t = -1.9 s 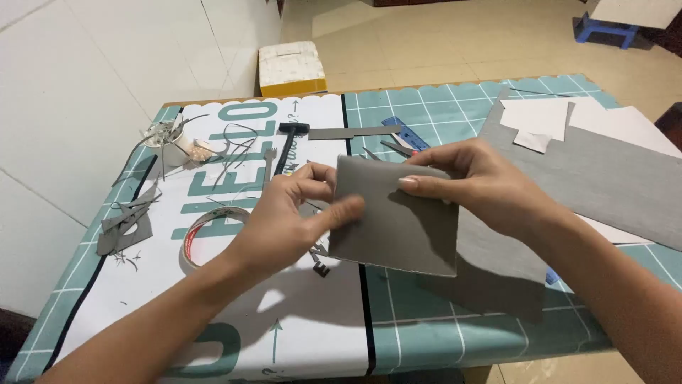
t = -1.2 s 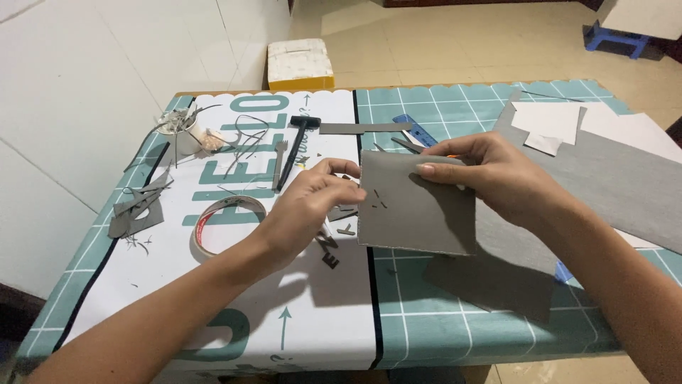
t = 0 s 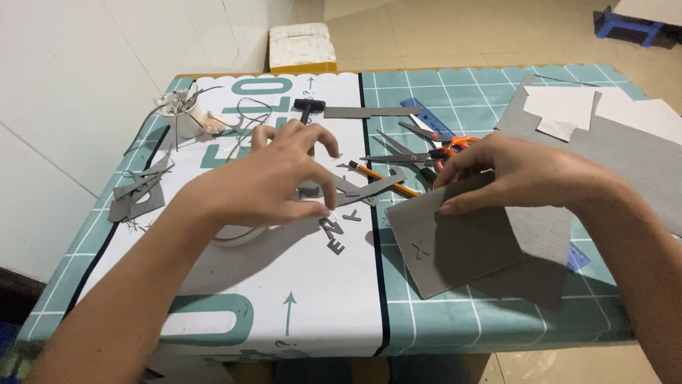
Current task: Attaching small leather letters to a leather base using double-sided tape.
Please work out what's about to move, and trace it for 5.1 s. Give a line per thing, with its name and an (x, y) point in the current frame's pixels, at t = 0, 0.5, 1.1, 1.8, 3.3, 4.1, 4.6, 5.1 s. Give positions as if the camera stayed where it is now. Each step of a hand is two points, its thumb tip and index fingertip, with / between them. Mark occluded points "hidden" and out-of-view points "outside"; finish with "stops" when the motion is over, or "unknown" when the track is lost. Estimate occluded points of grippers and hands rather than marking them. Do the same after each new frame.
small grey leather letter Y: (352, 215) (352, 215) (350, 219) (375, 186) (387, 183) (390, 203) (390, 210) (388, 210)
small grey leather letter U: (330, 225) (326, 215) (323, 209) (323, 209) hidden hidden hidden hidden
left hand: (328, 218)/(324, 218) (326, 219)/(318, 220) (340, 235)/(344, 230) (374, 189)/(369, 185) (381, 183)/(380, 139) (390, 205)/(363, 168) (388, 210)/(362, 176) (386, 210)/(360, 177)
right hand: (442, 209)/(437, 200) (429, 182)/(424, 170) (429, 167)/(426, 163) (409, 170)/(404, 159) (395, 184)/(384, 175) (393, 207)/(387, 222) (394, 213)/(387, 228) (394, 214)/(384, 224)

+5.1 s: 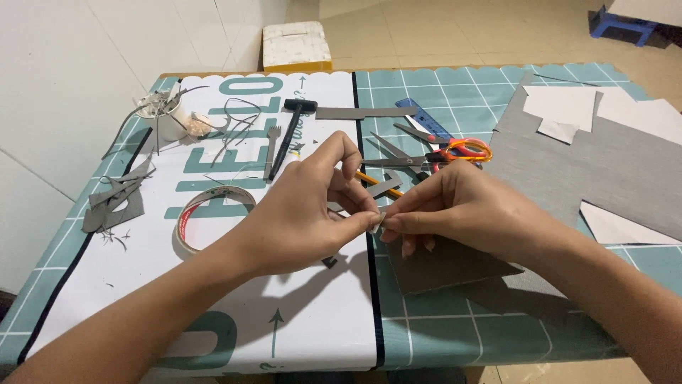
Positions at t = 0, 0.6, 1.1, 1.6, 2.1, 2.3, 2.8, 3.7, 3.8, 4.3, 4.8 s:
left hand: (378, 221)/(350, 186) (377, 223)/(346, 189) (378, 223)/(343, 185) (380, 220)/(345, 189) (380, 220)/(341, 183) (378, 220)/(338, 182) (379, 222)/(340, 185) (371, 223)/(335, 194) (367, 225)/(335, 194) (365, 222)/(335, 198) (366, 215)/(336, 197)
right hand: (386, 225)/(377, 235) (388, 228)/(378, 237) (387, 227)/(378, 241) (387, 224)/(379, 238) (389, 221)/(381, 232) (386, 221)/(378, 232) (387, 224)/(376, 231) (386, 225)/(376, 230) (385, 226)/(375, 231) (383, 227)/(370, 227) (384, 210)/(380, 231)

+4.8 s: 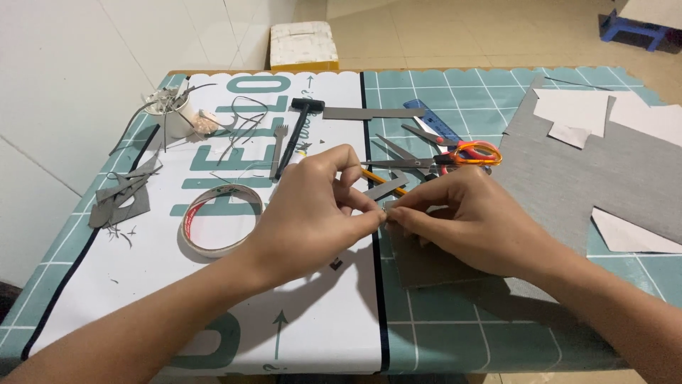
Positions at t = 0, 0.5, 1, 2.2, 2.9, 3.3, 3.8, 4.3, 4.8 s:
small grey leather letter Y: (385, 214) (395, 189) (396, 182) (392, 187) (393, 197) (394, 196) (394, 199) (395, 201) (397, 196)
left hand: (374, 216)/(344, 197) (367, 162)/(345, 165) (388, 180)/(393, 185) (389, 184)/(389, 195) (391, 198)/(390, 199) (386, 199)/(387, 198) (382, 201)/(385, 196) (387, 205)/(382, 202) (396, 206)/(390, 193)
right hand: (392, 211)/(387, 233) (412, 189)/(399, 194) (413, 182)/(395, 181) (399, 190)/(392, 202) (397, 205)/(380, 207) (402, 207)/(384, 209) (404, 208)/(385, 199) (405, 211)/(392, 215) (405, 205)/(389, 200)

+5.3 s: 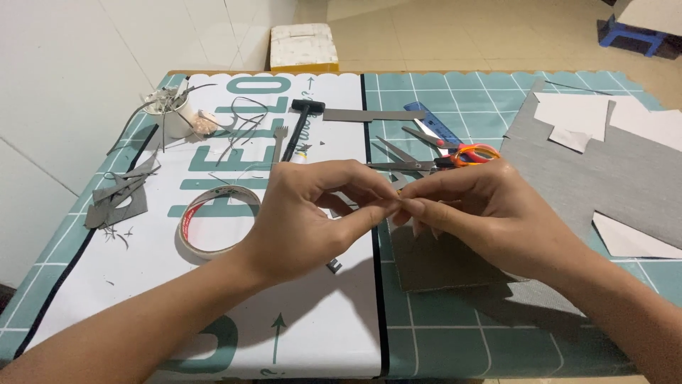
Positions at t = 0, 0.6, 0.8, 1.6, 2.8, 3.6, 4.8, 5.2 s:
small grey leather letter Y: (399, 201) (396, 207) (394, 205) (390, 215) (389, 215) (389, 216) (366, 255) (366, 255)
left hand: (389, 206)/(395, 200) (389, 217)/(391, 213) (395, 215)/(387, 211) (388, 220)/(359, 183) (384, 224)/(355, 182) (387, 222)/(365, 181) (371, 226)/(378, 228) (365, 253)/(358, 238)
right hand: (408, 208)/(385, 209) (407, 210)/(386, 223) (404, 206)/(386, 217) (401, 210)/(394, 238) (400, 208)/(401, 243) (399, 210)/(397, 242) (413, 191)/(405, 204) (409, 195)/(403, 198)

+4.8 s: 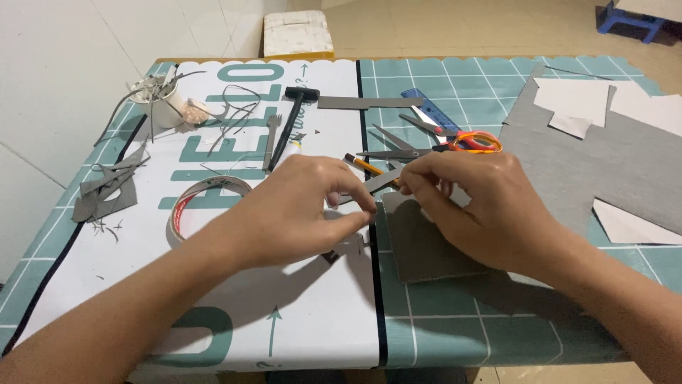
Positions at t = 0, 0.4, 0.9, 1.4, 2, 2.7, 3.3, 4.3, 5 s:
small grey leather letter Y: (362, 244) (362, 244) (362, 244) (362, 244) (367, 239) (367, 263) (365, 265) (362, 264) (371, 227)
left hand: (369, 215)/(377, 217) (364, 243)/(356, 228) (365, 232)/(361, 229) (355, 235)/(352, 240) (366, 229)/(364, 231) (374, 226)/(373, 222) (363, 262)/(357, 259) (360, 259)/(357, 261) (365, 231)/(364, 231)
right hand: (412, 178)/(404, 191) (409, 183)/(402, 186) (406, 187)/(399, 188) (406, 191)/(394, 188) (401, 192)/(391, 188) (395, 207)/(378, 216) (395, 214)/(381, 216) (377, 271)/(364, 276) (386, 231)/(387, 246)

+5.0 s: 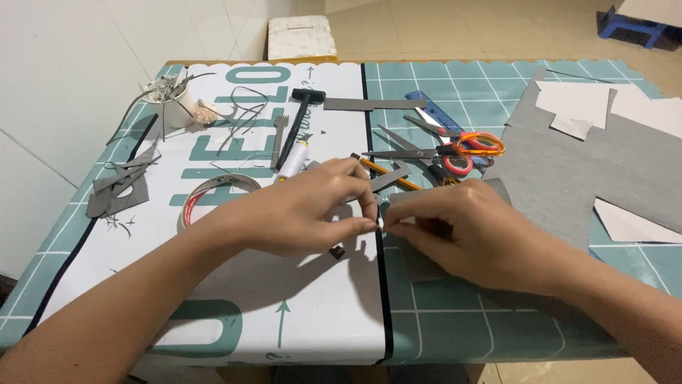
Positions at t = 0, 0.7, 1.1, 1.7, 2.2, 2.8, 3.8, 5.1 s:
small grey leather letter Y: (379, 224) (391, 200) (385, 194) (379, 192) (387, 202) (382, 207) (374, 200) (393, 179)
left hand: (372, 228)/(371, 229) (384, 203)/(381, 210) (378, 194)/(375, 206) (377, 194)/(374, 212) (377, 204)/(377, 208) (371, 203)/(366, 214) (370, 205)/(365, 215) (384, 186)/(380, 186)
right hand: (393, 228)/(394, 243) (411, 194)/(396, 199) (410, 194)/(395, 184) (410, 204)/(392, 198) (410, 199)/(394, 194) (395, 226)/(387, 205) (404, 182)/(396, 185) (405, 183)/(389, 200)

